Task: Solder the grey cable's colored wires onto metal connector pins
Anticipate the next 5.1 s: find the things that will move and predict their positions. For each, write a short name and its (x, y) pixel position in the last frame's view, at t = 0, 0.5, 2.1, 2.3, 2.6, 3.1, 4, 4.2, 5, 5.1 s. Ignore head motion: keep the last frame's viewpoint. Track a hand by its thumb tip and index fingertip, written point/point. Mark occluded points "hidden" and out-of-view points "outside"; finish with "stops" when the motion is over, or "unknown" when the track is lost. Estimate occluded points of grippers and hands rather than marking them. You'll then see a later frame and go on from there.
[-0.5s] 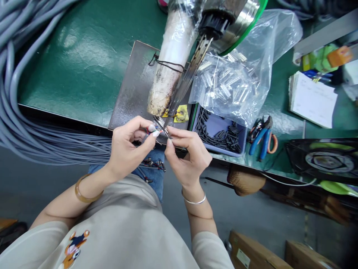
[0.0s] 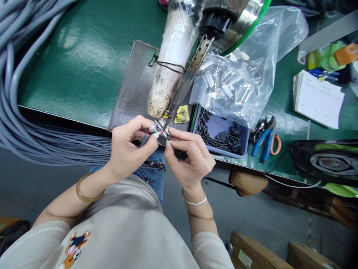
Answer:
metal multi-pin connector: (162, 129) (161, 129) (151, 138) (154, 143) (156, 144) (158, 135) (166, 128) (164, 130) (164, 139) (159, 134)
grey cable with colored wires: (147, 137) (146, 139) (139, 149) (138, 152) (140, 152) (144, 143) (149, 137) (148, 138) (148, 149) (145, 144)
left hand: (157, 137)/(155, 137) (158, 138)/(156, 138) (153, 152)/(146, 148) (149, 155)/(141, 150) (151, 155)/(143, 150) (154, 145)/(150, 145) (160, 136)/(155, 137) (160, 137)/(154, 138) (160, 147)/(154, 147) (158, 144)/(151, 144)
right hand: (167, 141)/(168, 147) (168, 142)/(168, 147) (220, 165)/(232, 158) unknown

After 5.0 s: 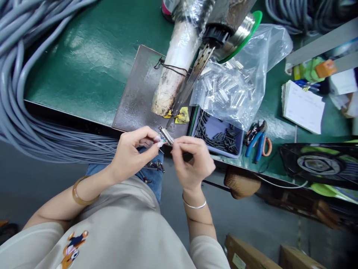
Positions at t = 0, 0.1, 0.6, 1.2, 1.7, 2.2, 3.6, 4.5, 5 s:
metal multi-pin connector: (167, 136) (163, 132) (166, 126) (167, 125) (167, 133) (167, 124) (166, 128) (166, 133) (169, 155)
grey cable with colored wires: (151, 146) (149, 141) (151, 134) (151, 134) (152, 139) (150, 134) (149, 135) (149, 139) (149, 156)
left hand: (163, 144)/(158, 144) (162, 141)/(155, 141) (160, 135)/(159, 135) (159, 134)/(160, 136) (160, 139)/(158, 139) (159, 132)/(159, 134) (158, 136)/(156, 136) (159, 142)/(155, 139) (159, 162)/(155, 154)
right hand: (175, 144)/(176, 149) (179, 142)/(180, 146) (170, 137)/(171, 144) (170, 137)/(171, 143) (169, 142)/(171, 147) (170, 134)/(171, 140) (169, 138)/(171, 145) (171, 144)/(171, 150) (170, 152)/(175, 159)

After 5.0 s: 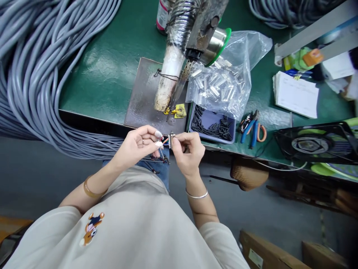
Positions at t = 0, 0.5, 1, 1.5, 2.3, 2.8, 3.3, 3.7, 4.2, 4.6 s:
metal multi-pin connector: (171, 140) (168, 141) (163, 133) (166, 123) (167, 120) (168, 119) (168, 124) (167, 130) (173, 157) (164, 141)
grey cable with colored wires: (156, 142) (155, 149) (152, 139) (155, 128) (155, 126) (155, 127) (156, 131) (154, 136) (160, 161) (150, 149)
left hand: (164, 145)/(161, 140) (160, 147)/(164, 151) (164, 140)/(156, 138) (163, 128)/(158, 128) (163, 127)/(159, 128) (163, 127)/(161, 128) (165, 133)/(159, 132) (159, 141)/(162, 136) (165, 163)/(166, 160) (158, 150)/(157, 145)
right hand: (172, 139)/(176, 143) (171, 136)/(173, 140) (172, 141)/(172, 142) (172, 135)/(172, 139) (172, 132)/(172, 135) (172, 129)/(170, 130) (174, 134)/(173, 136) (164, 145)/(167, 147) (208, 116)/(207, 120) (203, 113)/(205, 114)

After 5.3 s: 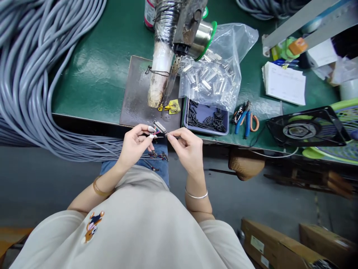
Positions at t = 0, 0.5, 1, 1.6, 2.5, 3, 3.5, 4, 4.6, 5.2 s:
metal multi-pin connector: (160, 127) (161, 131) (163, 134) (157, 121) (162, 116) (161, 115) (161, 117) (160, 121) (157, 137) (159, 121)
grey cable with colored wires: (149, 136) (150, 139) (153, 146) (148, 129) (150, 122) (150, 121) (150, 123) (150, 131) (146, 148) (149, 129)
small black heat-shrink sleeve: (163, 135) (157, 139) hidden hidden hidden hidden hidden hidden hidden hidden
left hand: (155, 137)/(153, 132) (159, 143)/(158, 138) (158, 148)/(160, 150) (159, 129)/(149, 130) (159, 122)/(151, 122) (160, 120)/(152, 121) (160, 123)/(151, 124) (160, 131)/(153, 133) (154, 147)/(151, 148) (159, 129)/(150, 129)
right hand: (168, 136)/(166, 139) (162, 136)/(166, 146) (166, 134)/(161, 133) (175, 131)/(175, 129) (166, 125)/(167, 128) (165, 121)/(165, 125) (164, 124)/(166, 128) (172, 127)/(172, 127) (189, 145)/(192, 141) (170, 131)/(168, 131)

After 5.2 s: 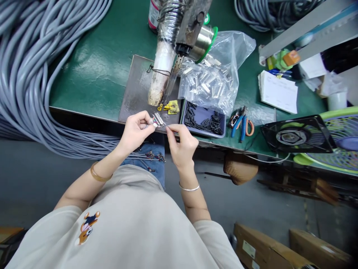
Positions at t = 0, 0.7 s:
grey cable with colored wires: (148, 127) (149, 120)
left hand: (158, 128)/(149, 127) (159, 120)/(152, 120)
right hand: (168, 130)/(166, 130) (164, 123)/(162, 125)

